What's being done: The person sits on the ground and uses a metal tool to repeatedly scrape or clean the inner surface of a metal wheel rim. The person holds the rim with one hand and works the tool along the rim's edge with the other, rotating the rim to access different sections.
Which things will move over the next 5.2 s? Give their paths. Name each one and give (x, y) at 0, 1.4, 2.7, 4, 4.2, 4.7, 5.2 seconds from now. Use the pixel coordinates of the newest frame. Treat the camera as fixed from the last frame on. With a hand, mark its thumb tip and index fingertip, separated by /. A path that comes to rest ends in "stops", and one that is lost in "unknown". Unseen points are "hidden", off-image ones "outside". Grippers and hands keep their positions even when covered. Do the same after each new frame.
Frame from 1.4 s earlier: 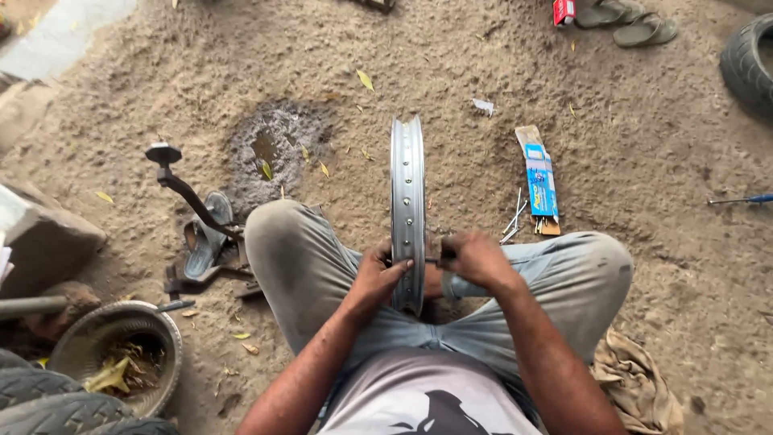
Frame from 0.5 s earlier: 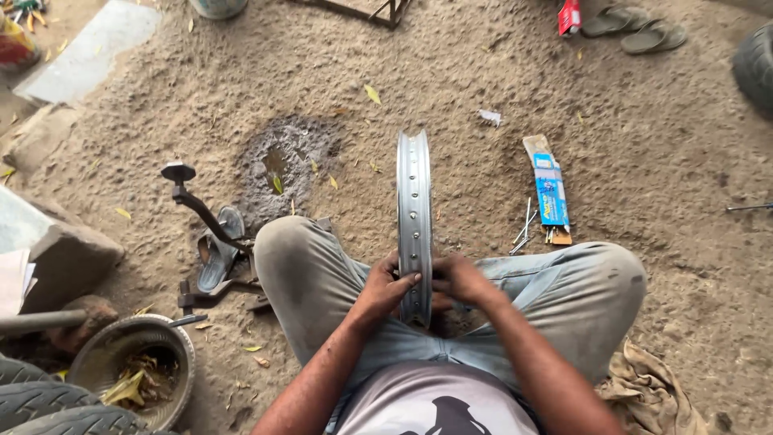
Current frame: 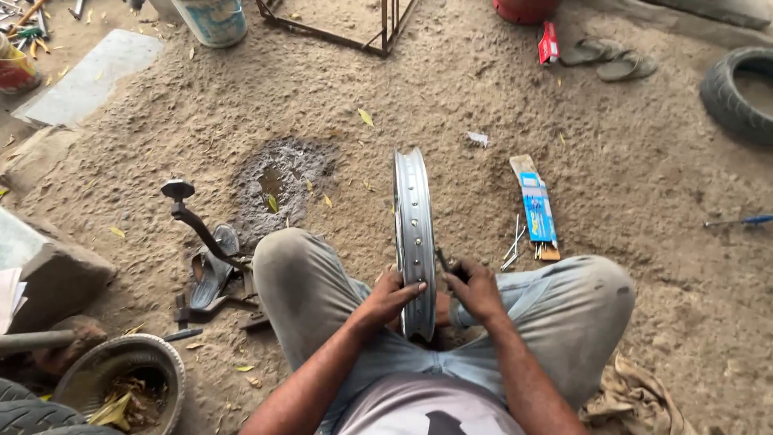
small dark metal hand tool: (444, 263) (436, 240) (437, 297) (435, 241) (434, 241) (441, 267) (446, 257)
left hand: (424, 286)/(425, 289) (408, 259)/(413, 253) (410, 259)/(411, 243) (409, 264)/(413, 253) (409, 263)/(416, 253) (409, 270)/(417, 270) (411, 284)/(404, 262)
right hand: (447, 276)/(453, 276) (432, 231)/(436, 234) (421, 297)/(436, 289) (427, 220)/(437, 234) (428, 221)/(436, 232) (440, 252)/(457, 266) (456, 253)/(457, 248)

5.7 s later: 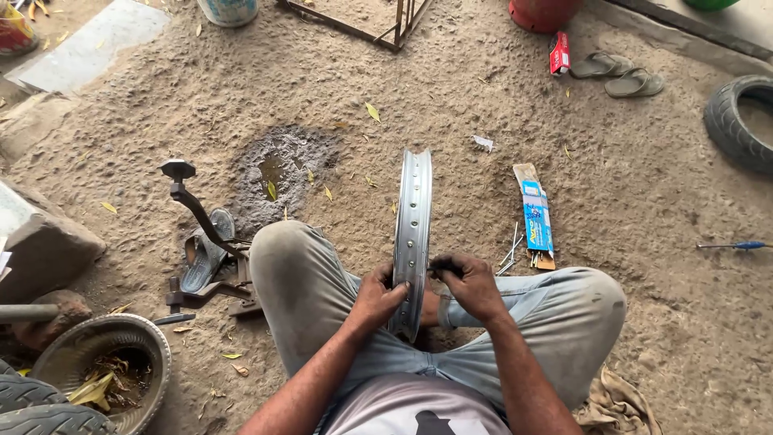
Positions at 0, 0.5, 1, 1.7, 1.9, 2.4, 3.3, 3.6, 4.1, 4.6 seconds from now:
small dark metal hand tool: (438, 269) (443, 266) (433, 287) (435, 291) (430, 288) (439, 268) (440, 257) (435, 293) (439, 268) (436, 274)
right hand: (440, 271)/(432, 263) (445, 271)/(457, 261) (423, 291)/(418, 278) (431, 291)/(439, 287) (421, 299)/(422, 292) (446, 279)/(446, 281) (441, 259)/(446, 248) (429, 297)/(425, 289) (443, 273)/(453, 267) (439, 287)/(444, 282)

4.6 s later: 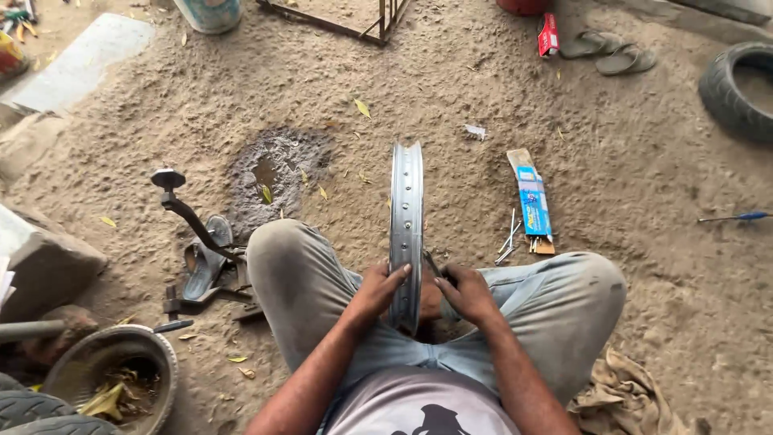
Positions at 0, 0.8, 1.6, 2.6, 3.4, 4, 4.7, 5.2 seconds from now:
small dark metal hand tool: (434, 266) (426, 245) (418, 216) (413, 207) (429, 265) (437, 258) stops
left hand: (409, 267)/(413, 271) (400, 249)/(400, 249) (391, 262)/(396, 258) (401, 251)/(405, 249) (405, 246)/(401, 232) (410, 240)/(405, 238) (410, 243)/(413, 238) (408, 244)/(412, 242)
right hand: (437, 279)/(442, 273) (418, 250)/(423, 256) (406, 210)/(420, 222) (404, 196)/(405, 203) (420, 271)/(421, 259) (441, 262)/(441, 268) (444, 246)/(455, 261) (416, 285)/(453, 267)

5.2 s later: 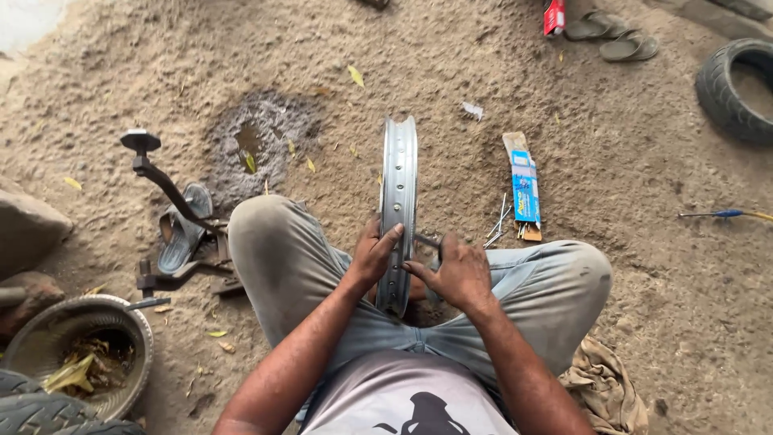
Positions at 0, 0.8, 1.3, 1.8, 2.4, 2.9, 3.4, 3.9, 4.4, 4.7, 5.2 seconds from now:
small dark metal hand tool: (430, 242) (429, 239) (429, 211) (429, 238) (420, 253) (421, 246) (427, 218) (427, 238) (422, 228) (418, 234) (417, 269)
left hand: (398, 226)/(402, 223) (395, 246)/(392, 233) (398, 246)/(399, 238) (396, 248)/(397, 242) (398, 238)/(402, 232) (395, 247)/(395, 237) (397, 245)/(396, 235) (394, 245)/(395, 236) (392, 264)/(389, 244) (394, 262)/(396, 242) (396, 262)/(399, 255)
right hand: (404, 268)/(442, 251) (439, 240)/(437, 239) (429, 220)/(434, 202) (425, 246)/(443, 236) (407, 253)/(405, 254) (416, 252)/(427, 249) (422, 229)/(428, 204) (421, 243)/(443, 230) (424, 234)/(428, 229) (418, 244)/(422, 236) (416, 275)/(413, 269)

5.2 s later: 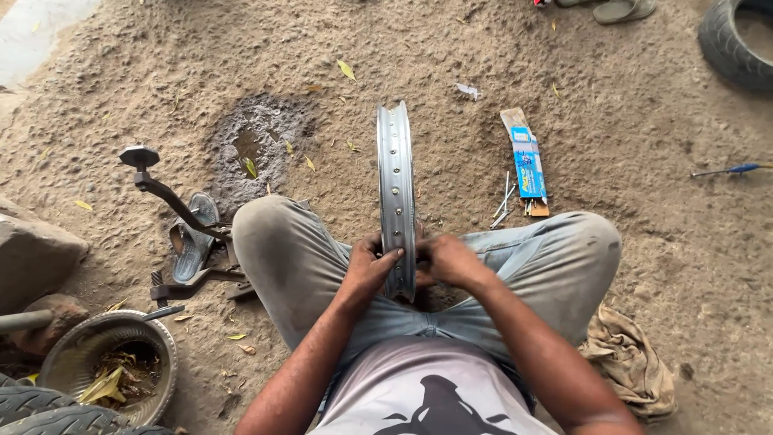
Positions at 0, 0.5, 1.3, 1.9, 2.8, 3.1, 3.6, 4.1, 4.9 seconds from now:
small dark metal hand tool: (423, 256) (428, 239) (428, 236) (427, 202) (422, 184) (429, 233) (424, 258) (429, 226) (421, 198)
left hand: (400, 251)/(403, 244) (399, 252)/(402, 242) (397, 234)/(402, 230) (401, 222)/(399, 222) (404, 223)/(407, 219) (399, 226)/(404, 226) (399, 219)/(402, 210) (397, 208)/(396, 204) (395, 212)/(401, 217)
right hand: (422, 262)/(419, 256) (431, 245)/(435, 237) (435, 241)/(436, 246) (422, 184)/(423, 199) (413, 179)/(417, 188) (425, 233)/(441, 237) (414, 251)/(413, 232) (438, 228)/(433, 236) (423, 172)/(427, 191)

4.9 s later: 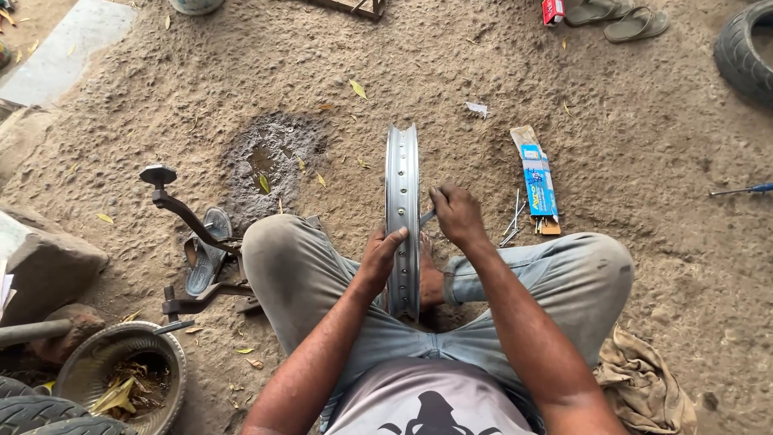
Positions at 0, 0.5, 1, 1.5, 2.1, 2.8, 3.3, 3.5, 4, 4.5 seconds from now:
small dark metal hand tool: (430, 215) (432, 261) (432, 228) (427, 179) (438, 229) (434, 245) (429, 215) (432, 216) (437, 233) (430, 228)
left hand: (404, 230)/(409, 235) (405, 231)/(414, 234) (402, 228)/(408, 227) (407, 226)/(412, 227) (405, 225)/(411, 232) (402, 253)/(397, 236) (404, 250)/(406, 241) (404, 251)/(406, 244) (405, 249)/(407, 240) (403, 269)/(404, 255)
right hand: (433, 190)/(436, 208) (439, 266)/(443, 276) (435, 203)/(435, 216) (418, 164)/(420, 169) (443, 224)/(463, 230) (441, 251)/(439, 246) (428, 227)/(430, 204) (428, 229)/(441, 211) (439, 239)/(451, 228) (430, 236)/(437, 227)

